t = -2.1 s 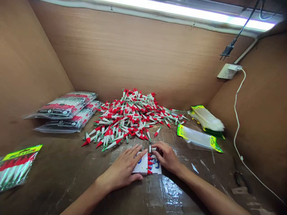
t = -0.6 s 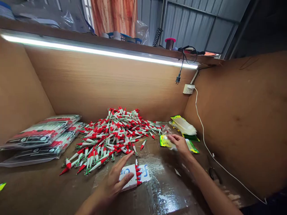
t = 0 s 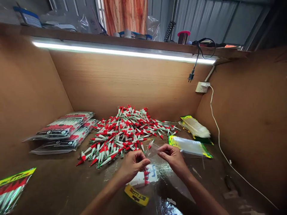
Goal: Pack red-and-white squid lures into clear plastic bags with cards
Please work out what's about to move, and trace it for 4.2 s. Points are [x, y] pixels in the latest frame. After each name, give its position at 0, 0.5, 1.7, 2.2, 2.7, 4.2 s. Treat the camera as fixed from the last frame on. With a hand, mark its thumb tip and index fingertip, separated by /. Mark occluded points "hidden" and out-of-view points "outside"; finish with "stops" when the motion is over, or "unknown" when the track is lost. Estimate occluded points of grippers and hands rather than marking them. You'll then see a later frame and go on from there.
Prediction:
white folded card with blue lettering: [144, 177] [144, 177] [145, 191] [158, 193] [156, 212] [150, 199]
clear plastic bag with yellow header: [143, 176] [129, 187] [112, 192] [118, 200] [124, 190] [116, 194]
bunch of red-and-white squid lures: [146, 177] hidden [153, 179] [160, 184] [153, 211] [148, 203]
left hand: [150, 161]/[145, 165] [141, 170]/[141, 172] outside/[133, 194] outside [140, 211]/[147, 194] [141, 206]/[147, 194]
right hand: [159, 152]/[159, 152] [144, 175]/[144, 175] [155, 203]/[156, 179] [173, 205]/[168, 181] outside/[165, 199] outside/[158, 190]

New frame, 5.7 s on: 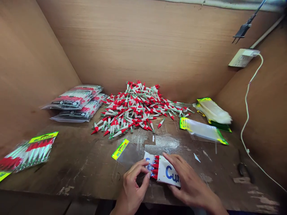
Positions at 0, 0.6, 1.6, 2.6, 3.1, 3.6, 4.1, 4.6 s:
white folded card with blue lettering: [163, 170] [162, 166] [156, 166] [166, 145] [151, 140] [196, 138] [191, 146] [191, 146]
clear plastic bag with yellow header: [131, 156] [135, 151] [137, 154] [149, 151] [145, 154] [144, 149] [144, 168] [146, 162]
bunch of red-and-white squid lures: [156, 167] [156, 162] [151, 157] [153, 150] [146, 148] [146, 143] [147, 162] [148, 157]
left hand: [148, 173]/[149, 176] [147, 169]/[151, 171] [153, 174]/[158, 175] [160, 165]/[164, 135] [158, 159]/[161, 136] [148, 150]/[149, 127] [146, 162]/[167, 144] [154, 153]/[154, 144]
right hand: [176, 183]/[165, 155] [172, 180]/[165, 155] [164, 178]/[159, 154] [170, 155]/[160, 146] [151, 145]/[153, 140] [202, 139]/[194, 121] [173, 135]/[164, 136] [157, 139]/[160, 143]

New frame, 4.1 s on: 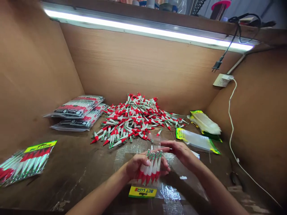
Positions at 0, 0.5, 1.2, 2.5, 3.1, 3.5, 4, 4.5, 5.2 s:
clear plastic bag with yellow header: [148, 173] [147, 172] [148, 169] stops
left hand: [150, 167]/[168, 151] [155, 162]/[154, 153] [151, 188]/[151, 161] [150, 187]/[150, 164] [151, 186]/[150, 162] [153, 188]/[150, 162] [151, 188]/[149, 163] [148, 179]/[150, 163] [146, 181]/[151, 162]
right hand: [173, 143]/[163, 144] [157, 148]/[159, 152] [157, 153]/[156, 156] [154, 152]/[149, 151] [157, 155]/[154, 155] [157, 158]/[155, 157] [157, 158]/[155, 156] [158, 159]/[156, 157] [159, 160]/[155, 159]

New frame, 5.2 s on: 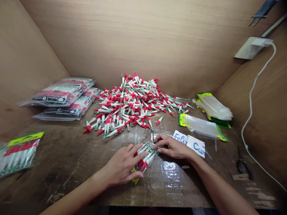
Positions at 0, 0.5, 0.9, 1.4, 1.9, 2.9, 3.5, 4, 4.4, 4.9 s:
clear plastic bag with yellow header: [144, 160] [144, 160] [144, 160] [141, 161] [142, 163] [144, 162] [142, 162] [141, 161] [140, 159] [142, 152]
bunch of red-and-white squid lures: [146, 158] [145, 158] [145, 157] [143, 159] [143, 160] [145, 160] [143, 160] [142, 159] [142, 156] [143, 149]
left hand: [143, 174]/[148, 154] [146, 183]/[149, 154] [148, 188]/[151, 157] [139, 157]/[144, 146] [138, 161]/[145, 149] [144, 181]/[150, 159] [146, 191]/[150, 159] [148, 142]/[147, 140] [152, 137]/[152, 137] [143, 129]/[149, 130]
right hand: [158, 152]/[153, 150] [157, 151]/[155, 152] [158, 156]/[156, 152] [157, 153]/[158, 153] [157, 149]/[157, 151] [157, 152]/[157, 151] [156, 152]/[156, 153] [157, 139]/[156, 138] [155, 136]/[154, 136] [150, 123]/[148, 116]

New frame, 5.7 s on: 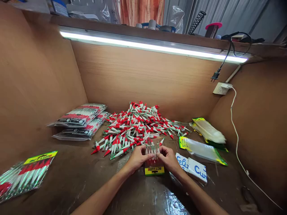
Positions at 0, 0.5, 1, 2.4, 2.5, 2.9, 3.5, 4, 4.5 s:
clear plastic bag with yellow header: [153, 159] [153, 158] [156, 159] [155, 175] [155, 175] [152, 175] [159, 170] [153, 171] [154, 182]
bunch of red-and-white squid lures: [152, 155] [154, 155] [155, 155] [154, 174] [154, 174] [152, 173] [158, 168] [153, 169] [154, 178]
left hand: [155, 156]/[152, 152] [155, 154]/[150, 156] [155, 154]/[151, 155] [153, 151]/[155, 154] [153, 151]/[154, 155] [153, 152]/[154, 157] [152, 145]/[156, 147] [153, 151]/[154, 153] [154, 163]/[155, 157]
right hand: [157, 154]/[158, 156] [156, 155]/[157, 155] [158, 155]/[157, 154] [153, 152]/[148, 150] [152, 151]/[148, 150] [155, 141]/[153, 142] [193, 149]/[187, 144] [157, 152]/[157, 154] [159, 161]/[158, 163]

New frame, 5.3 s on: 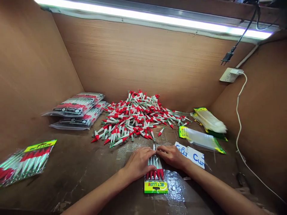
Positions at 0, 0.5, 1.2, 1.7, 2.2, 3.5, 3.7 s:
white folded card with blue lettering: [191, 155] [191, 155] [191, 155] [189, 156] [189, 155] [155, 151] [154, 153]
clear plastic bag with yellow header: [155, 171] [156, 173] [156, 185] [103, 163] [54, 142] stops
bunch of red-and-white squid lures: [155, 168] [156, 168] [156, 179] [104, 159] [53, 140] stops
left hand: [155, 170]/[158, 152] [155, 169]/[157, 160] [154, 211]/[162, 184] unknown
right hand: [160, 154]/[155, 153] [165, 160]/[156, 155] [175, 192]/[166, 169] [185, 140]/[181, 135] [176, 137]/[176, 134] [168, 141]/[167, 140] [163, 153]/[160, 151]

